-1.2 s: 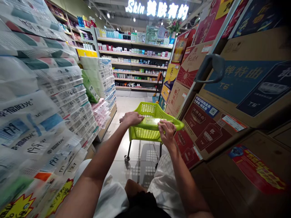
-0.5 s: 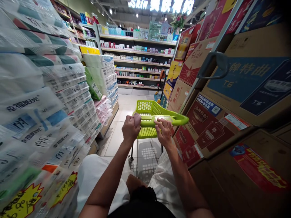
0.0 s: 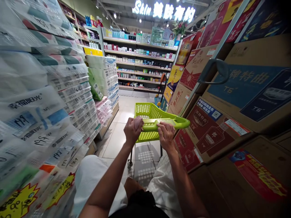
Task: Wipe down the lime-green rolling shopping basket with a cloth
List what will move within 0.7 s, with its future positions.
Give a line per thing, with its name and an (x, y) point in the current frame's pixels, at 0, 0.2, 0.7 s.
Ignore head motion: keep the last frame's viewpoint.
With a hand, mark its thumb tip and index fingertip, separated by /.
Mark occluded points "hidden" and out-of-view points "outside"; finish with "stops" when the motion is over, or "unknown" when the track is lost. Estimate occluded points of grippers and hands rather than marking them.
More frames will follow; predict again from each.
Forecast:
small pinkish-grey cloth: (138, 122) (137, 127) (137, 131)
left hand: (142, 120)/(140, 121) (139, 127)/(139, 126) (135, 129)/(136, 126)
right hand: (159, 129)/(155, 126) (153, 129)/(150, 127) (154, 131)/(153, 130)

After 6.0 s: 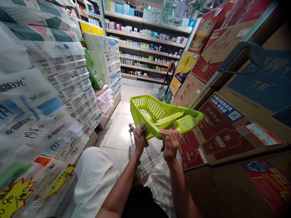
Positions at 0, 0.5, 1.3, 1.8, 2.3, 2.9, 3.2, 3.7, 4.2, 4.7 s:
lime-green rolling shopping basket: (158, 116) (159, 117) (163, 123) (158, 125) (156, 126) (158, 126) (158, 125) (156, 124) (153, 124) (151, 123)
small pinkish-grey cloth: (140, 130) (139, 138) (160, 127) (150, 124) (142, 124) (143, 124) (160, 130) (154, 127) (150, 125) (143, 125)
left hand: (143, 131)/(139, 129) (143, 134)/(141, 137) (158, 130)/(157, 127) (156, 127)/(153, 126) (144, 127)/(148, 122) (140, 128)/(143, 123) (154, 133)/(159, 130) (151, 129)/(153, 122) (144, 130)/(148, 125) (136, 129)/(140, 124)
right hand: (168, 138)/(159, 134) (168, 138)/(160, 134) (195, 140)/(183, 143) (190, 137)/(186, 141) (184, 138)/(181, 140) (180, 136)/(177, 137) (178, 135)/(175, 136) (173, 134)/(172, 133) (171, 130)/(170, 132) (167, 130)/(164, 130)

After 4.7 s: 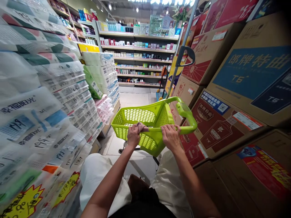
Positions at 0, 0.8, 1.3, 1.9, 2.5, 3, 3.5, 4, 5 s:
lime-green rolling shopping basket: (147, 124) (144, 125) (143, 126) (143, 125) stops
small pinkish-grey cloth: (141, 128) (139, 130) (130, 130) (108, 128) (117, 130) (116, 130) (117, 146) (116, 134) (125, 132)
left hand: (136, 132)/(139, 127) (133, 134)/(137, 127) (124, 135)/(127, 129) (103, 130)/(102, 127) (120, 135)/(121, 131) (112, 133)/(115, 133) (117, 142)/(116, 141) (113, 130)/(112, 130) (126, 132)/(123, 131)
right hand: (163, 128)/(160, 129) (153, 131)/(152, 129) (147, 132)/(146, 130) (142, 132)/(142, 130) (142, 132)/(141, 129) (142, 132)/(141, 129) (141, 132)/(140, 129) (141, 132)/(140, 128) (145, 133)/(143, 128)

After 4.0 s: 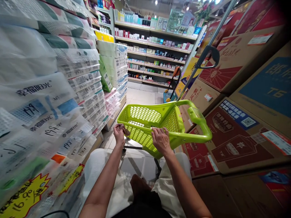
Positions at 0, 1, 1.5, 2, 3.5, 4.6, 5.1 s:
lime-green rolling shopping basket: (154, 125) (156, 125) (158, 126) (159, 126) (171, 125) (171, 123) (168, 122)
small pinkish-grey cloth: (124, 130) (133, 129) hidden hidden (162, 144) (173, 143) (160, 142)
left hand: (122, 126)/(120, 125) (134, 130)/(131, 128) unknown
right hand: (153, 133)/(151, 129) (156, 134)/(155, 129) (167, 136)/(165, 130) (169, 137)/(166, 130) (191, 140)/(187, 135) (193, 139)/(188, 134) (188, 139)/(185, 134)

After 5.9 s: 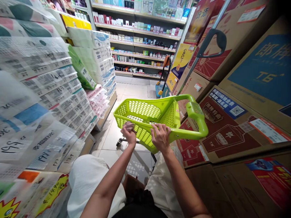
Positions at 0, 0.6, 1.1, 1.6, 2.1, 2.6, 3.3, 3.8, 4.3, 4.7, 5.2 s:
lime-green rolling shopping basket: (152, 120) (152, 121) (152, 122) (155, 125) (156, 126) (157, 126) (158, 132) (157, 131) (155, 132) (156, 130) (156, 129)
small pinkish-grey cloth: (129, 127) (125, 122) (109, 126) (113, 135) (117, 146) (116, 141) (123, 148) (123, 151) (125, 153) (120, 144) (119, 136)
left hand: (131, 130)/(129, 126) (128, 125)/(132, 120) (110, 131)/(108, 124) unknown
right hand: (152, 129)/(151, 125) (156, 127)/(154, 126) (158, 126)/(157, 128) (166, 125)/(165, 129) (165, 129)/(164, 130) (146, 136)/(148, 139) (154, 138)/(154, 141) (154, 140)/(154, 142) (155, 140)/(155, 142) (158, 138)/(158, 143) (163, 137)/(163, 141)

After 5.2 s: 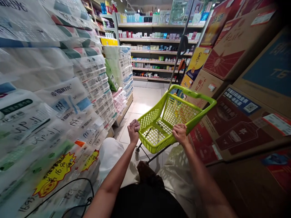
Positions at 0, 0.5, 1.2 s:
small pinkish-grey cloth: (135, 125) (134, 132) (129, 125)
left hand: (135, 130)/(136, 123) (137, 136)/(134, 130) (129, 129)/(132, 123)
right hand: (173, 130)/(173, 133) (170, 129)/(170, 132) (165, 128)/(165, 131)

